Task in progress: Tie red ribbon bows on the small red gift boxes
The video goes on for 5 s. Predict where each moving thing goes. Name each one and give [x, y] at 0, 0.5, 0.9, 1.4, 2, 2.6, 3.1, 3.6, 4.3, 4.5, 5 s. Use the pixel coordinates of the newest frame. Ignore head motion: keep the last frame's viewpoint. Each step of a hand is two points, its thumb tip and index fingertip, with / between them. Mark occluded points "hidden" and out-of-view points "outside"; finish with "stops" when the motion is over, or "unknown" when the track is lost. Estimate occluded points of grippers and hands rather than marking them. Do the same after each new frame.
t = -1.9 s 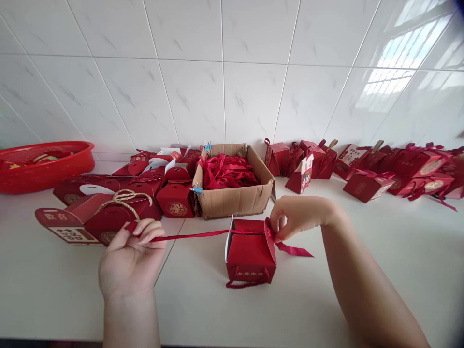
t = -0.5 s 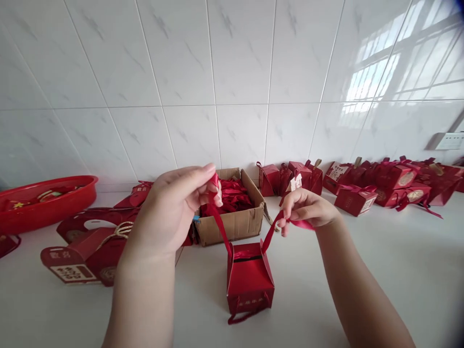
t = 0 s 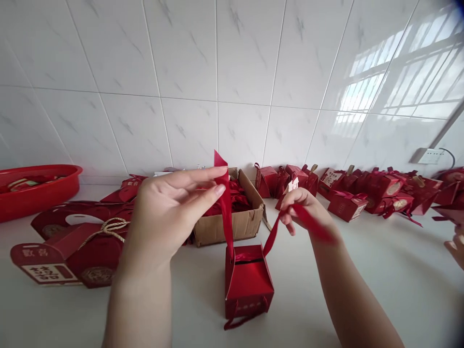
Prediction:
small red gift box: [248, 282] [248, 282] [248, 282] [248, 282] [248, 282] [242, 269] stops
red satin ribbon: [245, 255] [226, 229] [227, 226] [235, 228] [233, 227] [228, 222] [227, 221] [229, 221] [230, 221] [230, 220] [259, 183]
left hand: [226, 191]/[223, 169] [227, 184]/[230, 173] [225, 183]/[232, 174] [245, 191]/[244, 175] [236, 178]/[233, 175] [231, 175]/[224, 172] [230, 173]/[218, 165] [231, 174]/[219, 168] [234, 176]/[226, 172] [236, 174]/[229, 172] [255, 187]/[251, 183]
right hand: [288, 210]/[281, 212] [279, 190]/[282, 204] [275, 185]/[283, 203] [283, 184]/[288, 202] [280, 183]/[285, 200] [277, 182]/[281, 199] [277, 182]/[283, 199] [280, 178]/[283, 195] [279, 179]/[277, 189] [279, 179]/[275, 188] [265, 186]/[262, 191]

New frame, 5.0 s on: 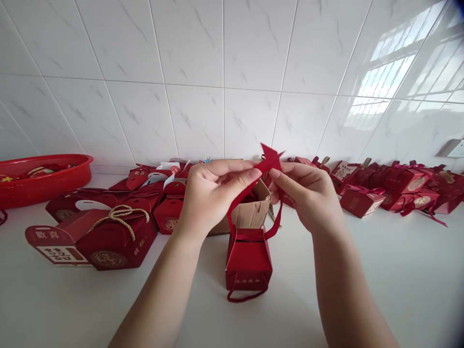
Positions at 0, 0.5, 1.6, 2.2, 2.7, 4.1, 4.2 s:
small red gift box: [249, 260] [250, 261] [250, 260] [252, 260] [251, 261] [253, 276] [252, 278]
red satin ribbon: [267, 168] [265, 184] [253, 197] [255, 191] [251, 187] [255, 191] [254, 195]
left hand: [262, 172]/[257, 168] [273, 180]/[261, 177] [252, 193]/[249, 199] [244, 188]/[257, 193] [247, 190]/[246, 185] [221, 183]/[222, 172] [214, 187]/[214, 176]
right hand: [273, 172]/[269, 178] [272, 177]/[274, 204] [267, 200]/[262, 209] [268, 191]/[261, 199] [264, 190]/[254, 191] [288, 183]/[286, 196] [293, 189]/[292, 203]

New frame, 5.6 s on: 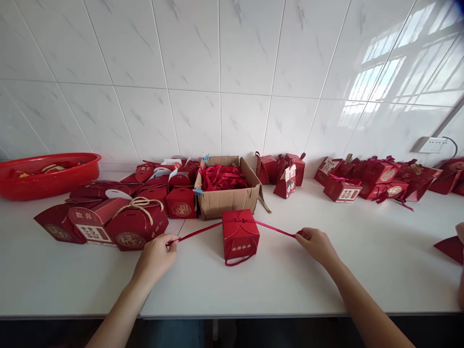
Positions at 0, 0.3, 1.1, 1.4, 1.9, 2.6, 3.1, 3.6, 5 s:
red satin ribbon: [240, 221] [239, 220] [237, 221] [239, 220] [239, 221] [239, 224] [240, 227] [243, 230] [244, 230]
left hand: [174, 242]/[179, 239] [191, 234]/[193, 223] [231, 219]/[226, 211] [227, 216]/[223, 231] [236, 221]/[230, 229] [232, 218]/[216, 234] [229, 220]/[213, 236] stops
right hand: [297, 236]/[298, 244] [287, 217]/[285, 212] [244, 236]/[239, 214] [255, 211]/[255, 216] [248, 219]/[261, 229] [249, 219]/[262, 231] [251, 223]/[262, 235] [254, 223]/[265, 240] [268, 246]/[272, 248]

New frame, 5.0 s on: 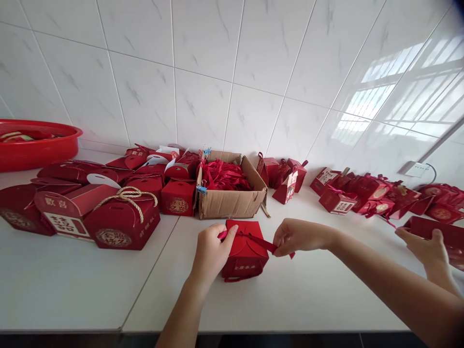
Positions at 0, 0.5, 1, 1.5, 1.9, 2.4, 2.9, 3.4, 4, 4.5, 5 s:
small red gift box: [244, 250] [245, 251] [251, 250] [251, 252] [253, 254] [253, 254] [251, 253] [248, 256] [251, 254] [255, 257] [259, 259]
red satin ribbon: [250, 237] [267, 242] [270, 243] [263, 235] [264, 226] [259, 228] [250, 227] [250, 237] [248, 226] [247, 228] [255, 226]
left hand: [234, 226]/[217, 241] [235, 227]/[221, 241] [253, 243]/[260, 237] [252, 238]/[254, 230] [257, 228]/[252, 235] [248, 218]/[253, 216] [238, 221]/[236, 214] [239, 225]/[230, 236] [240, 223]/[232, 230] [244, 233]/[238, 236] [260, 221]/[268, 231]
right hand: [277, 257]/[280, 259] [307, 260]/[312, 260] [267, 240]/[267, 249] [270, 236]/[260, 237] [274, 227]/[260, 222] [265, 231]/[265, 227] [254, 230]/[251, 232] [258, 241]/[256, 247] [255, 229]/[252, 238] [252, 230]/[246, 236] [253, 241]/[242, 245]

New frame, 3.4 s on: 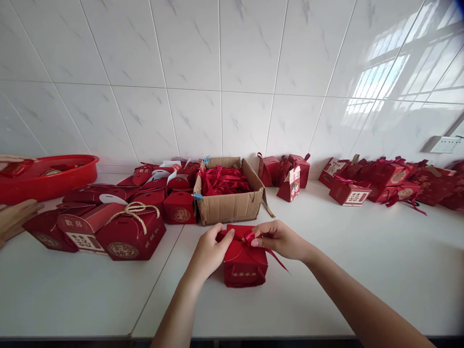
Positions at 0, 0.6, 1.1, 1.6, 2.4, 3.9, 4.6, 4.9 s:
red satin ribbon: [245, 239] [243, 228] [240, 231] [245, 227] [240, 222] [248, 220] [241, 231] [241, 232]
left hand: [234, 228]/[227, 240] [235, 226]/[229, 233] [236, 236]/[229, 239] [246, 223]/[255, 232] [230, 212]/[225, 211] [268, 204]/[256, 214] [240, 228]/[236, 234] [239, 234]/[234, 237]
right hand: [252, 243]/[251, 249] [247, 231]/[246, 240] [245, 232]/[242, 238] [247, 243]/[237, 247] [244, 235]/[239, 246] [243, 234]/[246, 248] [242, 233]/[245, 244] [242, 232]/[255, 230]

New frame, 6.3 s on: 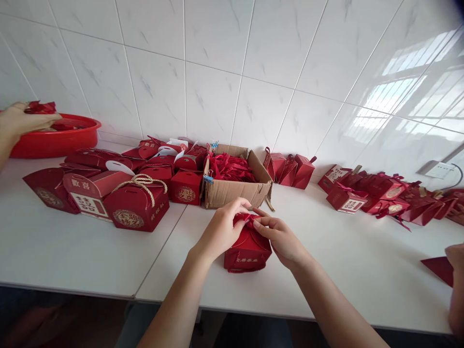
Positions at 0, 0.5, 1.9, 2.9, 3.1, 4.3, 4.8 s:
small red gift box: [247, 247] [247, 248] [245, 243] [245, 237] stops
left hand: [244, 218]/[252, 209] [245, 224]/[246, 224] [252, 216]/[249, 223] [244, 215]/[247, 215] [241, 215]/[246, 215] [242, 219]/[245, 227] [242, 218]/[241, 226]
right hand: [252, 220]/[247, 231] [251, 220]/[246, 228] [272, 224]/[266, 222] [261, 217]/[247, 219] [261, 217]/[243, 222] [267, 227]/[247, 238] [269, 226]/[244, 239]

